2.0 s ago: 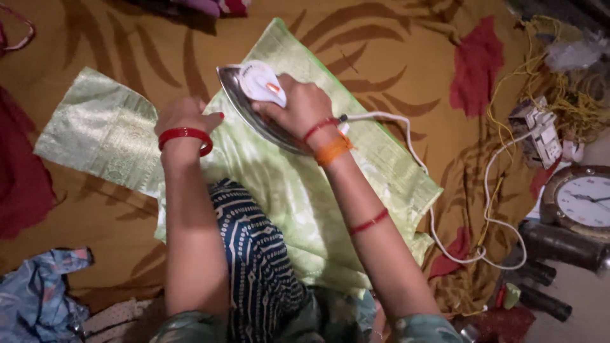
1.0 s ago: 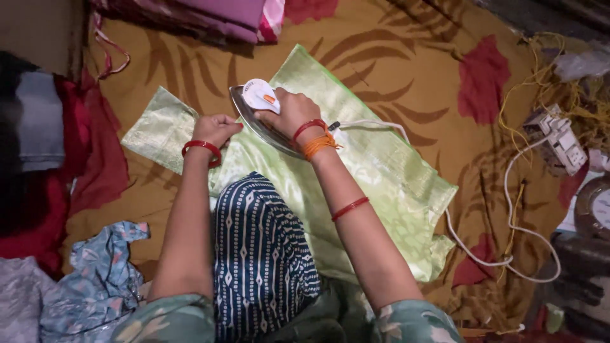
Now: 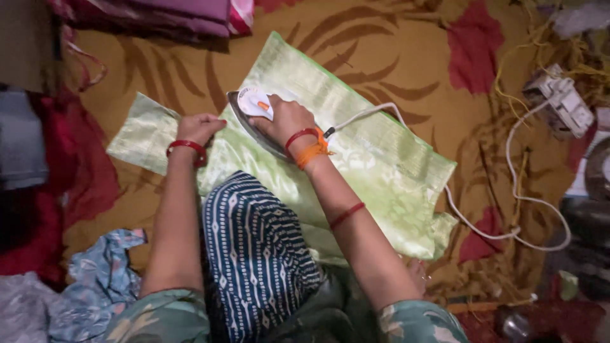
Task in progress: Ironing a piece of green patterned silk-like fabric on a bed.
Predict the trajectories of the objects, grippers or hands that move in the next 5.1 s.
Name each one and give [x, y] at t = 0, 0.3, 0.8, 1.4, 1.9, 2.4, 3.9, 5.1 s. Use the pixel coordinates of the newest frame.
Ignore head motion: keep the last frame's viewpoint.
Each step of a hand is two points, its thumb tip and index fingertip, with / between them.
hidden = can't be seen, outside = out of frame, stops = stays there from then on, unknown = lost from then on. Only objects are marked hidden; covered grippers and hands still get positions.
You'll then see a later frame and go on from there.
white and orange electric iron: [269, 123] [275, 127] [271, 104] [276, 96] [293, 114] [301, 73] [288, 103] [274, 101]
right hand: [251, 123]/[271, 104] [258, 127]/[276, 107] [251, 94]/[276, 84] [259, 87]/[281, 77] [278, 105]/[302, 94] [282, 54]/[304, 50] [271, 99]/[292, 85] [254, 98]/[270, 76]

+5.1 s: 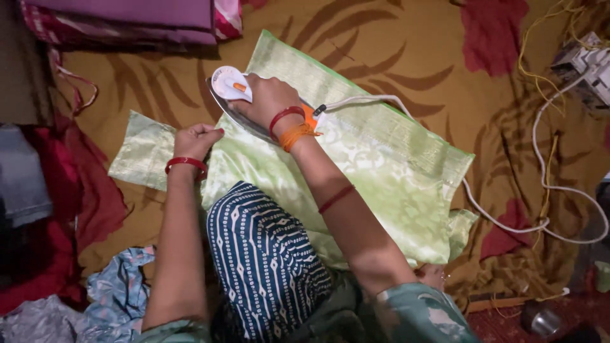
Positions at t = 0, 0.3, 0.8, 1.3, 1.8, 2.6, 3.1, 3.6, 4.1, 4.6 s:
white and orange electric iron: [254, 107] [254, 118] [252, 116] [259, 131] [257, 113] [263, 117] [268, 130] [265, 108] [283, 134] [277, 99]
right hand: [230, 107]/[247, 80] [229, 118]/[242, 92] [226, 117]/[244, 95] [236, 134]/[248, 113] [229, 112]/[244, 90] [236, 119]/[255, 101] [243, 131]/[260, 113] [239, 106]/[259, 87] [258, 132]/[277, 114] [251, 94]/[273, 79]

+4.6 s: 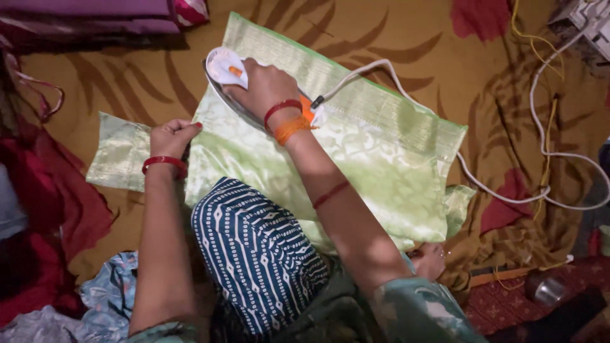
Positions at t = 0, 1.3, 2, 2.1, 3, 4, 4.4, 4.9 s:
white and orange electric iron: [254, 92] [270, 85] [273, 59] [276, 69] [339, 89] [381, 99] [382, 147] [405, 125]
left hand: [199, 126]/[196, 128] [195, 125]/[193, 127] [202, 129]/[200, 132] [202, 127]/[199, 130] [202, 127]/[200, 128] [325, 134]/[317, 81] [325, 131]/[320, 84] [326, 136]/[324, 84]
right hand: [225, 89]/[247, 72] [246, 70]/[274, 63] [249, 42]/[272, 31] [254, 53]/[274, 43] [321, 74]/[341, 64] [369, 89]/[396, 79] [372, 152]/[389, 130] [397, 121]/[422, 114]

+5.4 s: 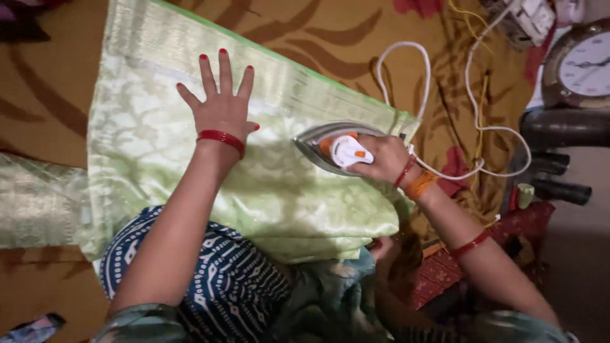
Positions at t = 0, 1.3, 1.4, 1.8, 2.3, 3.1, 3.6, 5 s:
white and orange electric iron: [347, 150] [306, 142] [305, 141] [304, 128] [294, 156] [239, 112] [207, 112] [153, 88]
left hand: [257, 129]/[249, 67] [239, 126]/[220, 82] [237, 130]/[218, 86] [224, 156]/[215, 131] [140, 103]/[92, 79] [124, 92]/[118, 88] [112, 82]/[108, 84] [110, 100]/[104, 95]
right hand: [349, 169]/[357, 151] [295, 150]/[308, 129] [293, 150]/[308, 130] [287, 120]/[306, 103] [286, 170]/[293, 145] [230, 124]/[247, 97] [199, 131]/[212, 94] [117, 83]/[158, 70]

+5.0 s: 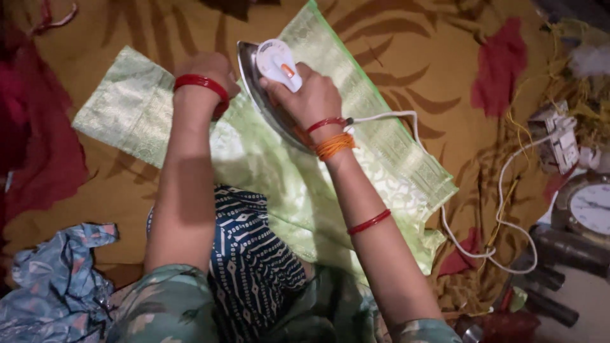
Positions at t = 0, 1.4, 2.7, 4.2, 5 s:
white and orange electric iron: [284, 95] [290, 83] [312, 99] [353, 74] [377, 132]
left hand: [231, 88]/[227, 82] [240, 97]/[233, 92] [244, 73]/[237, 67] [245, 78]/[243, 64] [253, 90]/[243, 65]
right hand: [265, 83]/[292, 83] [268, 65]/[297, 63] [295, 79]/[323, 85] [342, 55]/[363, 61] [371, 126]/[389, 125]

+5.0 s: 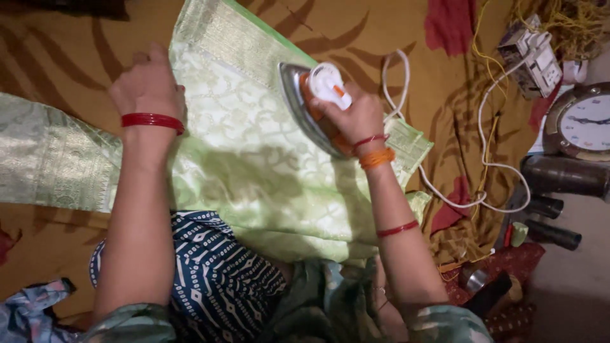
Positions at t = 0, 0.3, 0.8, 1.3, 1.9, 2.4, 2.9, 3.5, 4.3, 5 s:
white and orange electric iron: [326, 107] [335, 83] [358, 155] [380, 127] [356, 158] [300, 119] [273, 141] [256, 68] [217, 61] [205, 88]
left hand: [177, 87]/[155, 60] [181, 85]/[154, 61] [179, 84]/[154, 58] [175, 81]/[149, 57] [157, 72]/[158, 53] [157, 80]/[157, 54] [156, 79]/[155, 66] [166, 79]/[154, 78] [165, 92]/[148, 96] [149, 111]/[143, 106]
right hand: [317, 103]/[338, 96] [327, 66]/[346, 63] [352, 165]/[367, 145] [380, 122]/[392, 114] [356, 175]/[365, 156] [299, 137]/[310, 106] [265, 157]/[280, 125] [234, 59]/[264, 49] [186, 54]/[225, 44] [174, 91]/[202, 69]

